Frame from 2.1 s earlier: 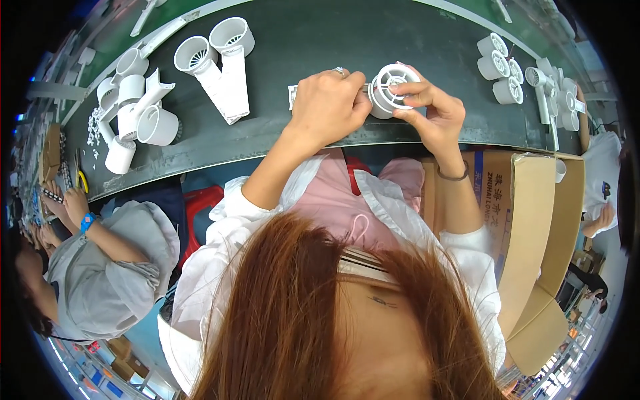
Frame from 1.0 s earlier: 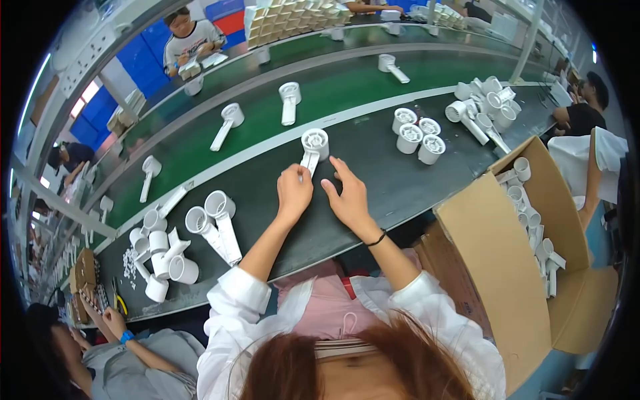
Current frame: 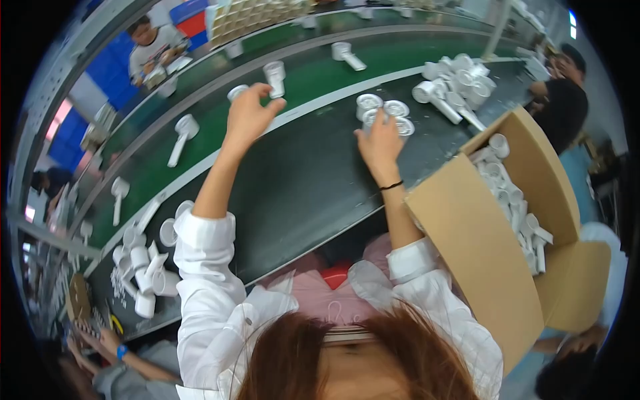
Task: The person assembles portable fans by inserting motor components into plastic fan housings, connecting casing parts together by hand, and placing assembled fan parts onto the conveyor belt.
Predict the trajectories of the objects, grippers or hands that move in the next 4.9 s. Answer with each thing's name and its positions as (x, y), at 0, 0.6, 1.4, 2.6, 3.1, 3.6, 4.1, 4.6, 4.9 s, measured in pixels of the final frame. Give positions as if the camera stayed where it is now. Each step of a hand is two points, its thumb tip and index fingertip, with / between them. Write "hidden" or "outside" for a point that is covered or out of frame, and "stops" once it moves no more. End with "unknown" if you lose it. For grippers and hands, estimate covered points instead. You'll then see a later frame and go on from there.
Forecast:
white fan housing with handle: (186, 211) (198, 225) (287, 224) (282, 224) (290, 222) (289, 225) stops
round white fan motor: (374, 121) (298, 204) (339, 194) (344, 225) (327, 200) (304, 210) (300, 203) (299, 205) (304, 205)
left hand: (279, 103)/(267, 93) (223, 250)/(202, 244) (266, 246)/(271, 233) (310, 240)/(309, 244) (282, 238)/(268, 222) (297, 235)/(289, 222) (294, 229)/(291, 228) stops
right hand: (360, 133)/(382, 111) (303, 213)/(296, 194) (336, 206)/(335, 177) (330, 246)/(333, 215) (325, 216)/(314, 200) (309, 224)/(297, 216) (314, 219)/(300, 205) (303, 225)/(301, 211) (304, 223)/(306, 212)

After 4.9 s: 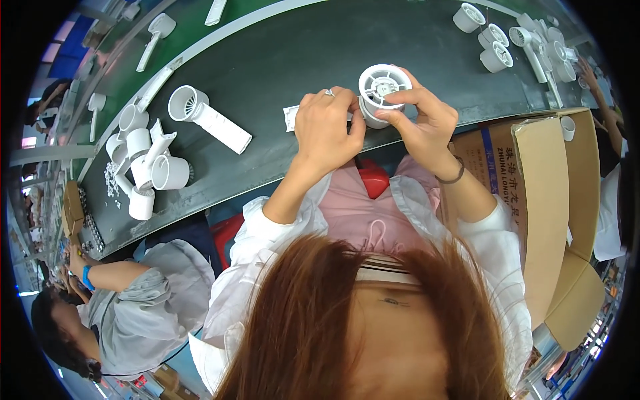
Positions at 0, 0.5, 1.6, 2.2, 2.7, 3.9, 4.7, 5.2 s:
white fan housing with handle: (355, 114) (356, 115) (358, 111) (361, 114) (354, 117) (367, 118) outside outside
round white fan motor: (385, 88) (390, 93) (386, 101) (387, 105) (381, 105) (387, 111) outside outside
white fan housing with handle: (206, 116) (206, 116) (206, 116) (206, 116) (206, 116) (206, 116) (206, 116) (190, 120)
round white fan motor: (496, 57) (496, 57) (496, 57) (496, 57) (496, 57) (496, 57) (496, 57) (492, 40)
left hand: (356, 115)/(352, 112) (358, 113)/(354, 112) (336, 109)/(331, 108) (336, 120)/(332, 118) (347, 122)/(338, 125) (332, 131)/(326, 132) outside (233, 136)/(197, 115)
right hand: (380, 111)/(387, 97) (386, 112)/(393, 97) (409, 107)/(393, 62) (379, 128)/(371, 81) (383, 129)/(370, 80) (369, 128)/(366, 90) (442, 53)/(468, 40) (477, 42)/(497, 36)

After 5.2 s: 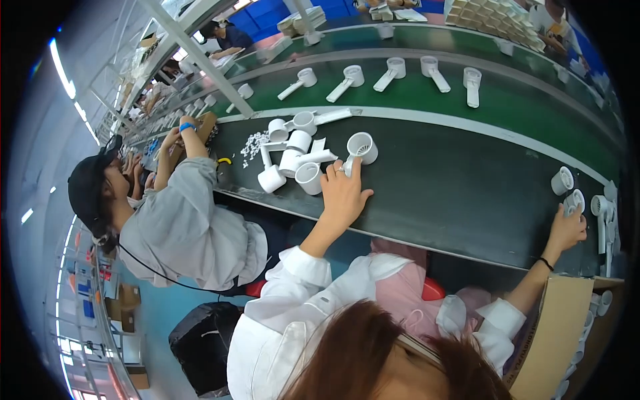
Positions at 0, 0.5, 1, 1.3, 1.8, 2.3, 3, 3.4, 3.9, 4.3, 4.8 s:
white fan housing with handle: (354, 158) (372, 164) (448, 199) (454, 203) (462, 212) (450, 205) (446, 200) (441, 199) (438, 201) (432, 204) (433, 203)
round white fan motor: (574, 203) (502, 207) (499, 227) (507, 231) (505, 215) (505, 225) (472, 201) (477, 201) (469, 209) (466, 206) (467, 200)
left hand: (364, 189)/(353, 158) (358, 185)/(361, 162) (416, 211)/(428, 194) (425, 214)/(434, 199) (429, 213)/(437, 205) (420, 210)/(432, 209) (435, 218)/(443, 195) (440, 222)/(443, 205) (450, 224)/(451, 214) (449, 223)/(450, 220) (451, 217)/(451, 214)
right hand: (562, 203)/(579, 200) (493, 212)/(519, 191) (488, 240)/(506, 202) (496, 242)/(516, 206) (497, 222)/(510, 197) (496, 232)/(516, 204) (477, 217)/(470, 178) (480, 214)/(478, 182) (473, 218)/(471, 194) (475, 224)/(456, 194) (466, 226)/(472, 210)

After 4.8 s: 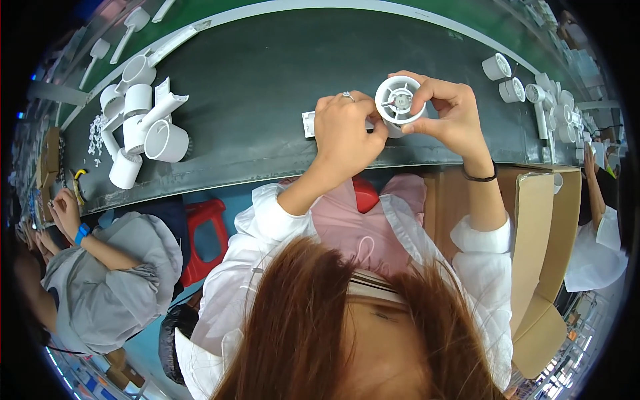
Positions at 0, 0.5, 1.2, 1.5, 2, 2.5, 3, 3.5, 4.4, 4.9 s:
right hand: (407, 135)/(412, 113) (395, 132)/(410, 119) (398, 129)/(416, 114) (398, 128)/(417, 115) (399, 131)/(418, 115) (396, 131)/(416, 114) (397, 128)/(417, 115) (389, 127)/(408, 115) (411, 141)/(416, 119) (404, 140)/(416, 125)

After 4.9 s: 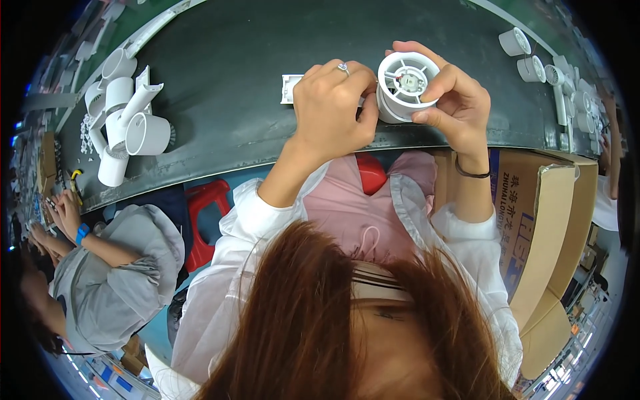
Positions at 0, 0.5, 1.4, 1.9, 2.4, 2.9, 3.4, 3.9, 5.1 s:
white fan housing with handle: (364, 97) (361, 97) (358, 99) (355, 104) (351, 107) (348, 105) (348, 112) (348, 118) (343, 119)
round white fan motor: (409, 81) (404, 85) (403, 87) (384, 86) (383, 90) (372, 89) (376, 93) (371, 98) (365, 104)
left hand: (368, 96)/(370, 84) (365, 96)/(367, 92) (363, 97)/(365, 92) (356, 102)/(359, 89) (358, 103)/(357, 89) (355, 104)/(354, 91) (357, 107)/(358, 93) (351, 113)/(352, 94) (351, 116)/(347, 99)
right hand: (412, 119)/(425, 101) (400, 122)/(417, 105) (392, 121)/(412, 104) (375, 117)/(411, 69) (377, 121)/(403, 73) (397, 125)/(416, 100) (410, 130)/(414, 123) (410, 119)/(412, 126) (434, 112)/(450, 98)

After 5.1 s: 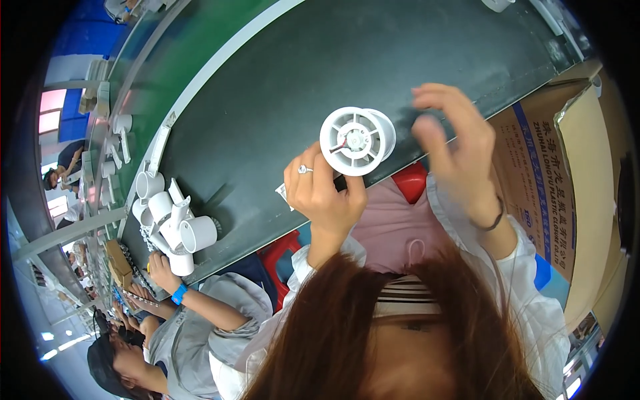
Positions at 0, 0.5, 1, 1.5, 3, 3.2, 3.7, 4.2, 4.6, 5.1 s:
white fan housing with handle: (340, 165) (335, 172) (338, 173) (334, 167) (355, 151) (355, 151) (358, 151) (349, 160) stops
round white fan motor: (353, 141) (343, 138) (355, 136) (356, 129) (370, 111) (375, 121) (369, 143) (367, 151) stops
left hand: (346, 157)/(334, 145) (360, 156)/(339, 145) (366, 152)/(342, 141) (352, 161)/(336, 150) (334, 162)/(332, 143) (336, 162)/(334, 152) (345, 162)/(338, 137) (359, 168)/(351, 148) (357, 164)/(354, 159) (352, 160)/(347, 158)
right hand: (408, 125)/(420, 97) (316, 155)/(347, 107) (319, 155)/(349, 107) (322, 152)/(351, 100) (353, 135)/(342, 107) (360, 139)/(355, 116) (358, 167)/(346, 125) (359, 151)/(346, 125) (362, 145)/(346, 126) (367, 146)/(345, 128)

